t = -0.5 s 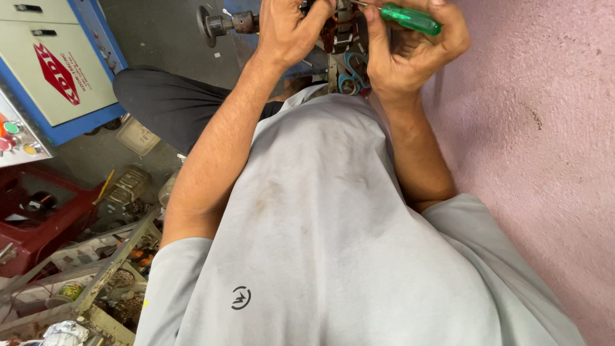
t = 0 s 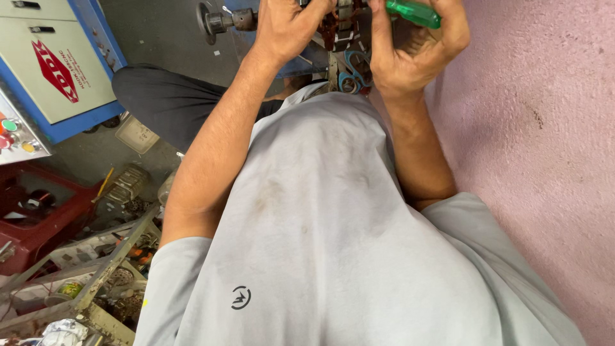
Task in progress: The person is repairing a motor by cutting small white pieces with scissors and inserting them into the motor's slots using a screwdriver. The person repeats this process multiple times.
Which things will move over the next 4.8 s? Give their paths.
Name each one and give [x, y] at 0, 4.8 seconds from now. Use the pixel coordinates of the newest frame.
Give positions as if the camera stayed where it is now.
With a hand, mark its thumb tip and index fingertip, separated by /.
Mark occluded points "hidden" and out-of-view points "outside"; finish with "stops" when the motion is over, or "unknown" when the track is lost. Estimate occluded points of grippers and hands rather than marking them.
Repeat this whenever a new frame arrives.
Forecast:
left hand: outside/[327, 4] [333, 11]/outside
right hand: [375, 1]/outside [381, 14]/outside

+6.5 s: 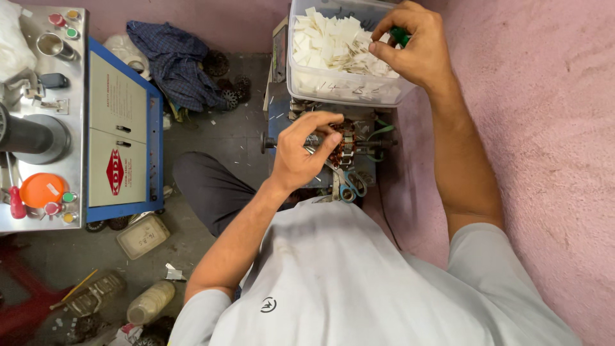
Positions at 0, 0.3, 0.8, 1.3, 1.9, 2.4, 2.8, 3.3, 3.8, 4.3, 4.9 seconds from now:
green-handled screwdriver: [399, 36] [376, 114] [366, 162] [353, 172] [338, 184] [334, 184] [338, 181] [331, 177] [339, 170] [332, 174] [332, 178]
blue-handled scissors: [338, 173] [338, 173] [338, 173] [337, 165] [320, 167] [316, 167] [320, 166] [313, 162] [324, 149] [317, 157] [311, 161]
small white paper piece: hidden [351, 123] [339, 157] [307, 138] [272, 115] [267, 116] [267, 117] [272, 120] [272, 126] [267, 117] [262, 116]
left hand: [338, 135]/[337, 117] [348, 125]/[346, 112] [334, 157]/[332, 156] [308, 140]/[307, 127] [274, 118]/[270, 107] [270, 119]/[265, 109] [269, 119]/[263, 110] [275, 122]/[271, 113] [277, 126]/[278, 112] [271, 120]/[265, 109] [267, 118]/[260, 108]
right hand: [370, 46]/[376, 34] [356, 125]/[363, 118] [339, 158]/[349, 149] [343, 180]/[345, 164] [317, 198]/[312, 182] [310, 195]/[309, 183] [315, 194]/[314, 183] [313, 191]/[308, 180] [317, 180]/[314, 170] [315, 187]/[310, 176] [309, 192]/[309, 179]

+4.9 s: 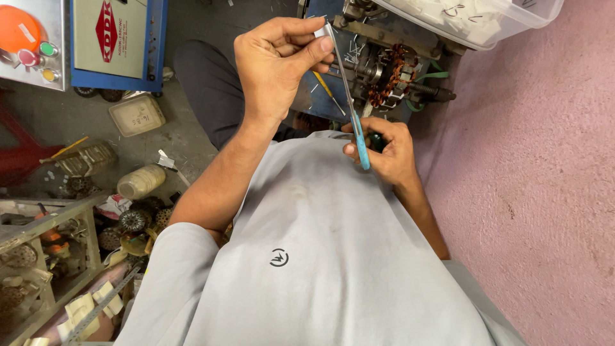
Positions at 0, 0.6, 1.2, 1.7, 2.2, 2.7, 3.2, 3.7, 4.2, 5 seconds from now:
green-handled screwdriver: [375, 139] [382, 142] [377, 145] [379, 147] [397, 144] [417, 142] [415, 141] [408, 138] [420, 139] [412, 141]
blue-handled scissors: [352, 108] [358, 115] [352, 116] [354, 116] [373, 129] stops
small white paper piece: [322, 33] [316, 35] [320, 40] [324, 43] [368, 86] [389, 121] stops
left hand: [328, 38]/[323, 21] [319, 36]/[323, 6] [321, 40]/outside [326, 41]/outside [365, 83]/[364, 76] [389, 117]/[389, 113] [384, 114]/[386, 110] [385, 113]/[388, 108] [389, 118]/[393, 111] [387, 116]/[391, 114]
right hand: [343, 147]/[347, 130] [348, 151]/[351, 134] [343, 153]/[346, 137] [346, 153]/[349, 139] [376, 136]/[383, 128] [389, 123]/[396, 120] [392, 120]/[399, 113] stops

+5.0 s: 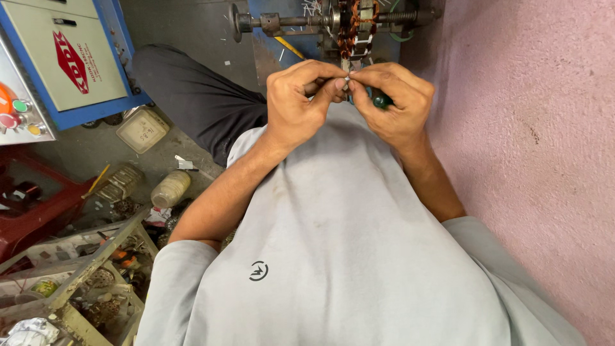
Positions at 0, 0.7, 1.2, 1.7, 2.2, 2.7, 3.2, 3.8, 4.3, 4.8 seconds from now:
green-handled screwdriver: [379, 97] [396, 92] [395, 89] [407, 59] [400, 48] [418, 17] hidden hidden hidden [455, 24]
small white paper piece: [347, 80] [359, 79] [365, 66] [389, 22] [389, 15] [379, 18] [380, 29] [370, 27] [373, 21] hidden
copper-wound motor stator: [357, 22] [357, 22] [357, 22] [366, 32] [367, 32] [369, 25] [368, 32] [365, 30] [370, 23] [366, 28]
left hand: [342, 77]/[345, 73] [354, 86]/[354, 74] [363, 70]/[363, 54] [359, 17]/[355, 10] [363, 19]/[359, 12] [363, 17]/[362, 12] unknown
right hand: [351, 79]/[355, 71] [359, 84]/[368, 71] [369, 68]/[377, 59] [389, 31]/[398, 24] [389, 25]/[394, 14] [383, 19]/[388, 10] [388, 28]/[387, 22] [383, 24]/[382, 23] [384, 18]/[391, 10] [460, 19]/[482, 6]

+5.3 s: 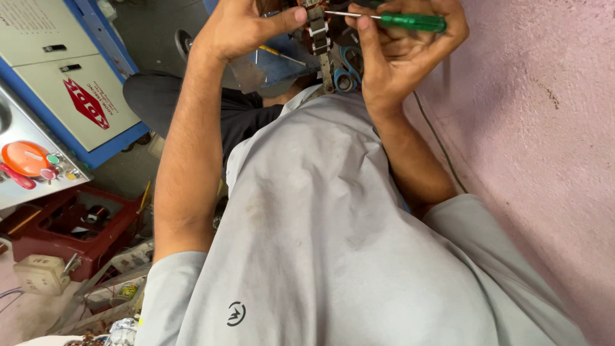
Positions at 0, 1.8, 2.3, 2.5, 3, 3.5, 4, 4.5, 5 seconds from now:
green-handled screwdriver: [394, 19] outside [381, 20] [366, 36] [327, 78] [318, 106] [337, 98] [351, 92] [317, 130]
blue-handled scissors: [336, 54] [336, 54] [336, 54] [336, 54] [336, 54] [333, 52] [329, 50] [313, 66] [282, 98]
small white paper piece: hidden hidden hidden hidden [261, 118] [280, 117] [253, 96] [175, 81] [153, 77]
copper-wound motor stator: [317, 21] [311, 17] [303, 9] stops
left hand: [303, 16]/[296, 3] [303, 14]/outside outside outside [260, 146]/[229, 122] [273, 114]/[265, 115] [257, 101]/[244, 79] [172, 81]/[160, 68] [156, 81]/[141, 69]
right hand: [366, 16]/outside outside unknown

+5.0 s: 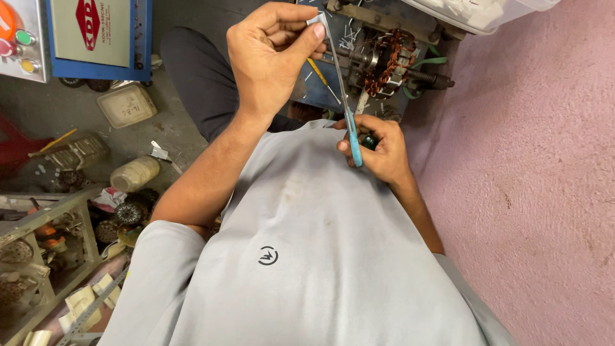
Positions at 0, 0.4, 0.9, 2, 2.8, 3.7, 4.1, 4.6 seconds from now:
blue-handled scissors: [347, 107] [347, 108] [351, 105] [348, 104] [356, 104] [343, 103] [343, 102] [363, 106]
small white paper piece: [318, 22] [315, 25] [312, 28] [307, 28] [303, 24] [302, 24] [302, 24] [321, 28]
left hand: [319, 25]/[315, 12] [318, 28]/[313, 15] [316, 29]/[311, 14] [311, 32]/[305, 18] [305, 29]/[308, 10] [304, 23]/[304, 10] [305, 23]/[304, 11] [319, 33]/[314, 20]
right hand: [336, 143]/[337, 128] [335, 145]/[337, 128] [341, 142]/[343, 128] [338, 143]/[341, 123] [346, 140]/[347, 123] [334, 140]/[334, 125] [332, 141]/[335, 123] [361, 134]/[374, 121]

